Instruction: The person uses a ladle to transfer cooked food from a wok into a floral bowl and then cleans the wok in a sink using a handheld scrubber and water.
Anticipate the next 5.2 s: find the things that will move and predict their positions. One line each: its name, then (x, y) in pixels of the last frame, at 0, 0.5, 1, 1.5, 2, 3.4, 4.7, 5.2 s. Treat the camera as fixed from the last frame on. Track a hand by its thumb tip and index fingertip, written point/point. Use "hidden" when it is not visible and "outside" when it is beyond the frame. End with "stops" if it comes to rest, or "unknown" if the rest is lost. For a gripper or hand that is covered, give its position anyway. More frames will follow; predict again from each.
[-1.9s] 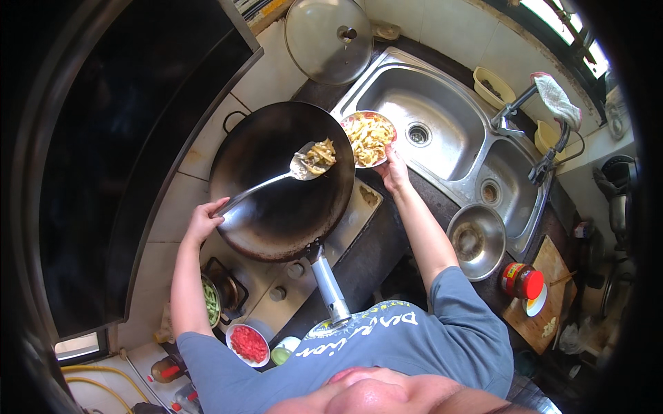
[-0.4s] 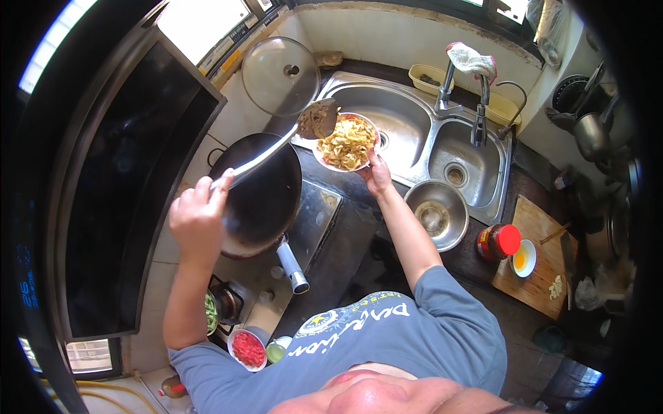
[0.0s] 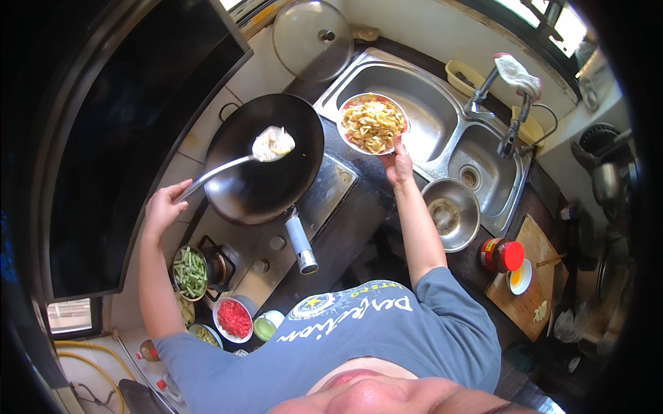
metal spatula ladle: (252, 157) (267, 148) (241, 171) (282, 123) (313, 104) (332, 132) (547, 261) (542, 257)
floral bowl of cooked food: (373, 124) (359, 130) (351, 125) (343, 125) (364, 122) (391, 146) (558, 251) (544, 244)
left hand: (185, 205)/(190, 180) (213, 190)/(215, 173) (194, 209)/(196, 189) (222, 178)/(224, 156) (228, 164)/(242, 145) (238, 198)/(251, 181) (489, 335)/(501, 316) (480, 330)/(491, 311)
right hand: (399, 135)/(389, 130) (389, 140)/(380, 137) (379, 135)/(372, 132) (370, 136)/(363, 133) (390, 135)/(382, 131) (414, 159)/(403, 152) (546, 246)/(539, 241) (537, 238)/(528, 239)

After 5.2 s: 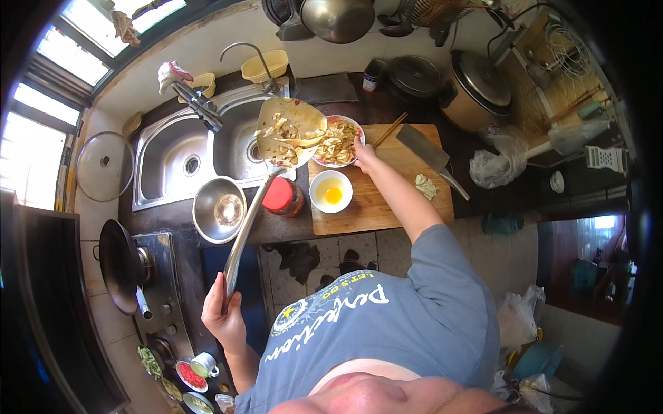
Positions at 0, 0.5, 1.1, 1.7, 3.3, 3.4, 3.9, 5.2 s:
metal spatula ladle: (269, 178) (292, 174) (319, 151) (298, 119) (328, 127) (325, 128) (327, 127) (317, 146)
dark wooden chopsticks pair: (386, 132) (381, 135) (381, 130) (520, 133) (385, 141) stops
light wooden chopsticks pair: hidden hidden hidden hidden hidden hidden outside (409, 140)
left hand: (238, 292)/(219, 275) (259, 282)/(245, 263) (299, 264)/(284, 242) (274, 231)/(257, 207) (286, 231)/(277, 205) (286, 232)/(275, 207) (286, 232)/(277, 206) (275, 227)/(275, 202)
right hand: (354, 137)/(351, 145) (387, 137)/(386, 135) (375, 141)/(376, 140) (546, 140)/(547, 136) outside outside outside (423, 136)/(421, 145)

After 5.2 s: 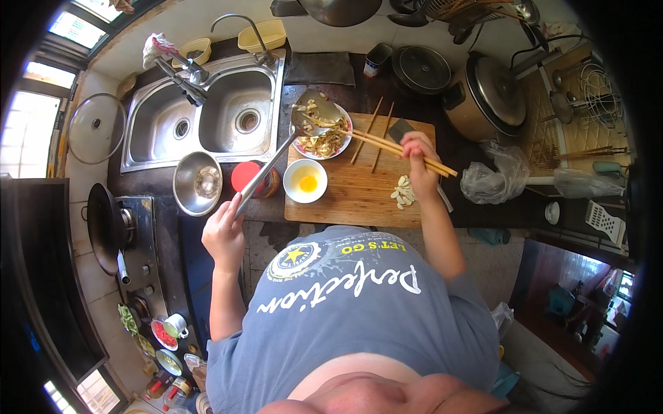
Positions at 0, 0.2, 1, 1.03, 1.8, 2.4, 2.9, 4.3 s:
metal spatula ladle: (291, 139) (293, 144) (290, 146) (290, 146) (286, 148) (287, 150) (287, 150) (284, 155)
light wooden chopsticks pair: (392, 148) (363, 139) (358, 131) (358, 132) (358, 146) (364, 146) (366, 147) (341, 163)
right hand: (408, 148)/(405, 156) (369, 134)/(366, 140) (365, 126)/(359, 129) (366, 127)/(360, 129) (361, 146)/(361, 144) (365, 145)/(365, 145) (366, 147)/(367, 147) (342, 171)/(344, 166)

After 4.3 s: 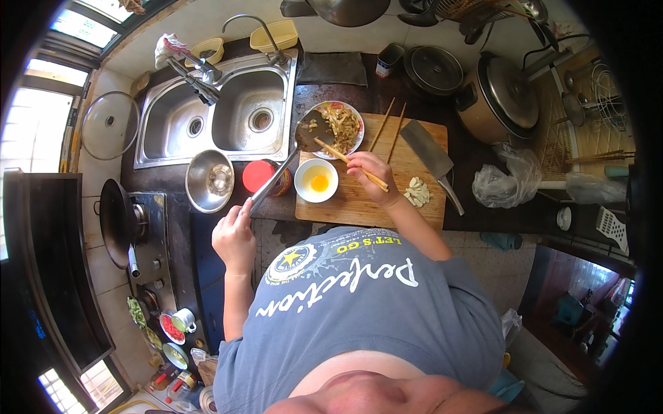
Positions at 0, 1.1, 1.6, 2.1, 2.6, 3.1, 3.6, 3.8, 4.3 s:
light wooden chopsticks pair: (351, 164) (351, 162) (364, 152) (361, 151) (363, 156) (361, 162) (370, 151) (383, 156) (356, 167)
left hand: (247, 222)/(250, 201) (249, 223)/(253, 202) (247, 222)/(252, 205) (247, 221)/(252, 204) (245, 222)/(251, 205) (244, 224)/(248, 206) (251, 223)/(247, 204) (249, 222)/(262, 222) (261, 225)/(269, 234)
right hand: (352, 171)/(354, 166) (353, 169)/(355, 163) (363, 160)/(365, 155) (361, 158)/(363, 155) (360, 161)/(363, 158) (360, 164)/(363, 160) (374, 156)/(377, 154) (386, 159)/(388, 157) (356, 177)/(359, 170)

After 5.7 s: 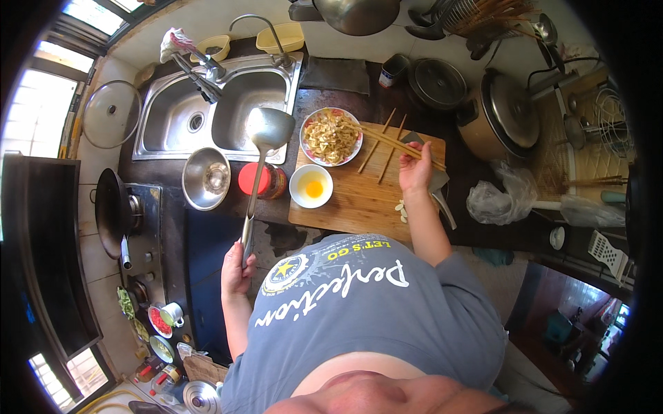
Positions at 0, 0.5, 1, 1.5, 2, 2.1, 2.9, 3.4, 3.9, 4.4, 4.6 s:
metal spatula ladle: (261, 160) (268, 152) (267, 154) (269, 158) (269, 158) (268, 158) (272, 148) (275, 146) (257, 154) (224, 181) (224, 180)
dark wooden chopsticks pair: (384, 147) (384, 147) (384, 147) (391, 140) (391, 146) (390, 145) (397, 144) (433, 159) (429, 156) (429, 154) (432, 161)
light wooden chopsticks pair: (397, 144) (409, 158) (366, 148) (367, 154) stops
left hand: (237, 241)/(248, 242) (242, 236)/(253, 238) (242, 240)/(255, 237) (243, 242)/(256, 238) (243, 241)/(255, 237) (242, 242)/(255, 237) (240, 234)/(253, 228) (242, 234)/(254, 229) (235, 251)/(248, 244) (226, 271)/(238, 261) (227, 272)/(238, 261)
right hand: (430, 143)/(414, 145) (411, 170)/(409, 163) (365, 159)/(364, 156) (370, 153)/(376, 148) (373, 150)/(388, 143) (375, 151)/(388, 143) (396, 151)/(399, 149) (426, 163)/(434, 161) (423, 157)/(435, 163) (425, 155)/(440, 156) (429, 160)/(441, 158)

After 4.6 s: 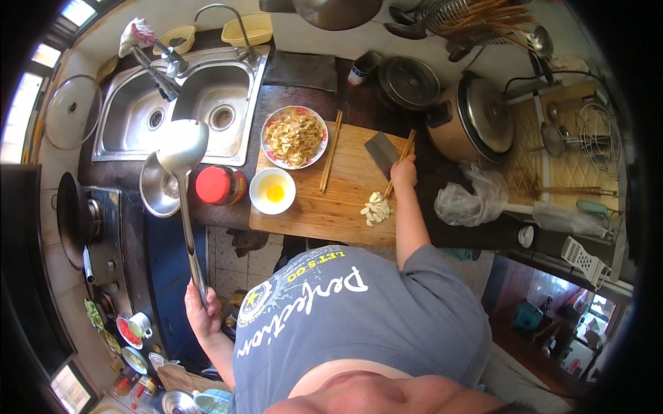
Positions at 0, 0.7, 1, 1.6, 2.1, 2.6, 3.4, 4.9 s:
metal spatula ladle: (182, 184) (65, 243) (72, 245) (73, 242) (75, 243) (75, 243) (84, 206) (140, 108)
black wok: (71, 220) (71, 220) (71, 220) (71, 220) (69, 222) (67, 221) (89, 181) (140, 111)
stainless steel bowl: (163, 185) (163, 185) (163, 185) (185, 168) (172, 181) stops
chrome swivel faucet with rag: (143, 54) (143, 54) (143, 54) (143, 54) (143, 54) (143, 41) (117, 54) (117, 54)
left hand: (189, 284)/(199, 272) (101, 306)/(99, 297) (81, 283)/(74, 278) (80, 267)/(73, 264) (89, 258)/(93, 254) (89, 258)/(92, 255) (96, 248)/(101, 246) (100, 133)/(100, 125)
right hand: (398, 161)/(411, 160) (379, 139)/(388, 137) (230, 181)/(233, 181) (212, 181)/(213, 186) (201, 166)/(205, 171) (176, 82)/(193, 66) (157, 71)/(157, 68) (202, 61)/(208, 61)

